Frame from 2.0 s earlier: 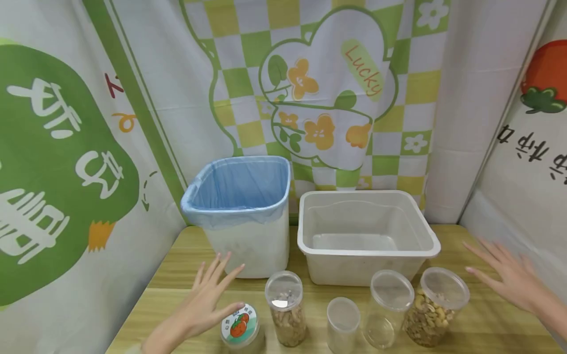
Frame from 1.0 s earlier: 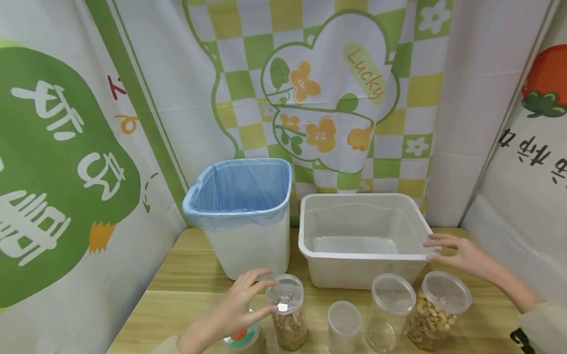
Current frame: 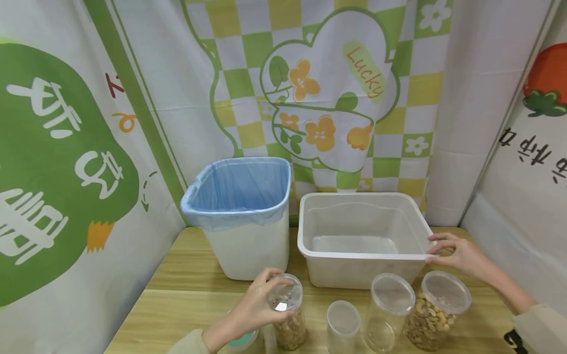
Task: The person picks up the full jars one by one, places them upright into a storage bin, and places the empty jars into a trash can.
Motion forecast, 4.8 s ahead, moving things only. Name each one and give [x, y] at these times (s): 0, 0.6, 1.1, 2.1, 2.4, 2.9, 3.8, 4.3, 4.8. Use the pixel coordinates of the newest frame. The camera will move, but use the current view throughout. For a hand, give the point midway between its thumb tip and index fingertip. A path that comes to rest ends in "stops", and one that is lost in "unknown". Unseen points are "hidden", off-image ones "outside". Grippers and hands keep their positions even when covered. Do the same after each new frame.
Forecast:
narrow clear jar of nuts: [289, 314] [290, 309] [294, 285] [315, 230] [322, 216] [332, 210] [334, 227] [335, 232] [332, 237]
left hand: [286, 295] [290, 289] [292, 262] [315, 198] [324, 183] [336, 180] [337, 208] [337, 218] [334, 223]

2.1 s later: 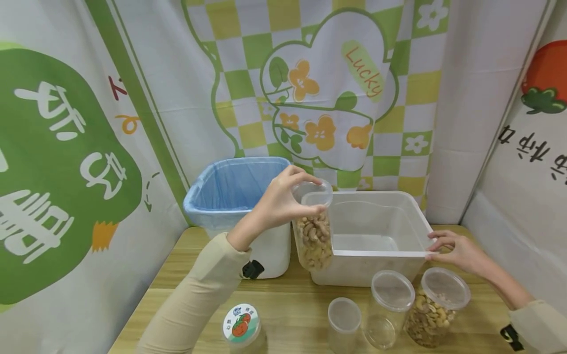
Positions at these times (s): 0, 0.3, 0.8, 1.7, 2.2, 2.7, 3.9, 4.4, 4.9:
narrow clear jar of nuts: [315, 227] [322, 214] [331, 208] [335, 225] [335, 230] [333, 235] [328, 239] [327, 232] [327, 232]
left hand: [315, 196] [324, 182] [335, 178] [337, 207] [338, 216] [334, 221] [337, 224] [353, 235] [385, 256]

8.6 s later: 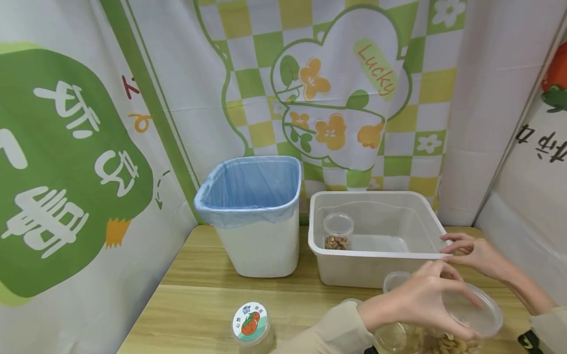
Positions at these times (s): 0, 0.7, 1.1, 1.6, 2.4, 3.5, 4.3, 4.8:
wide clear jar of nuts: [459, 327] [434, 315] [412, 302] [395, 272] [379, 216] [376, 219] [376, 229] [375, 233]
left hand: [463, 317] [435, 306] [415, 281] [395, 236] [382, 183] [379, 196] [378, 216] [377, 224]

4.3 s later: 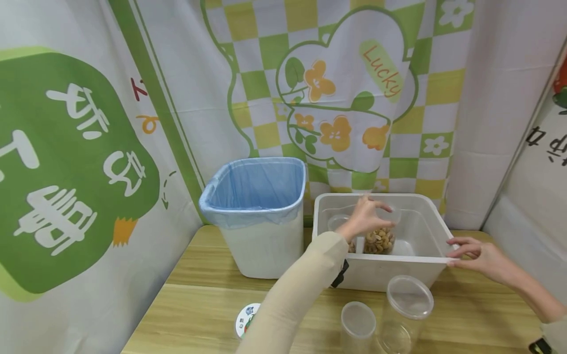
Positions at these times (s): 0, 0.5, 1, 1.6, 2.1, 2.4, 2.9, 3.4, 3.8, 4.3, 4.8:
left hand: [383, 218] [381, 227] [378, 231] [371, 228] [363, 227] [352, 228] [305, 217] [263, 211] [235, 210] [226, 211] [226, 213]
right hand: [437, 258] [438, 258] [437, 259] [438, 251] [424, 253] [418, 260] [410, 275] [404, 283] [401, 289] [397, 298] [396, 301]

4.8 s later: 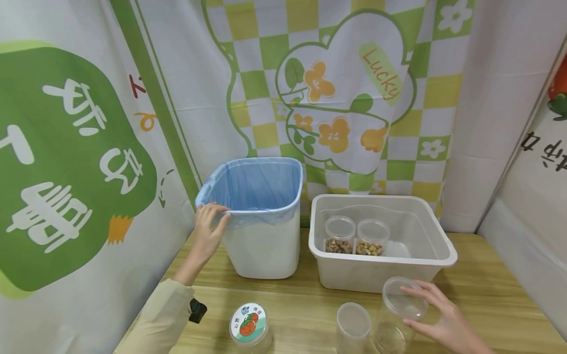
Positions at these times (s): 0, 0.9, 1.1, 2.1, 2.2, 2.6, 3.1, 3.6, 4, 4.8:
wide empty clear jar: [398, 317] [402, 287] [402, 275] [381, 241] [377, 235] [361, 215] [344, 191] [327, 169] [305, 162] [279, 174]
right hand: [392, 302] [400, 271] [400, 258] [383, 214] [380, 208] [368, 185] [356, 157] [340, 134] [317, 126] [278, 143]

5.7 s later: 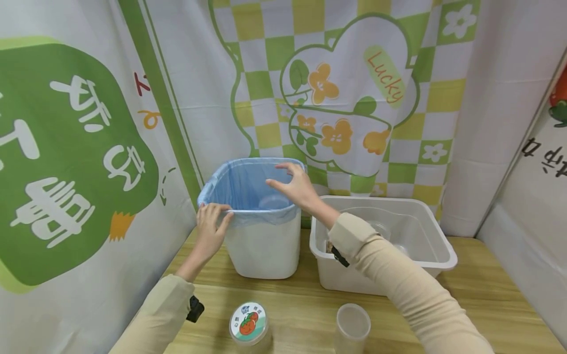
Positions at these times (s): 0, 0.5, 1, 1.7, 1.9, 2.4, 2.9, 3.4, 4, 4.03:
narrow empty clear jar: [352, 331] [352, 331] [352, 331] [352, 331] [352, 331] [352, 331] [352, 331] [352, 330] [349, 320] [349, 318]
right hand: [264, 174] [275, 195] [293, 236] [320, 289] [326, 298] [337, 313] [342, 319] [341, 323] [340, 309] [340, 307]

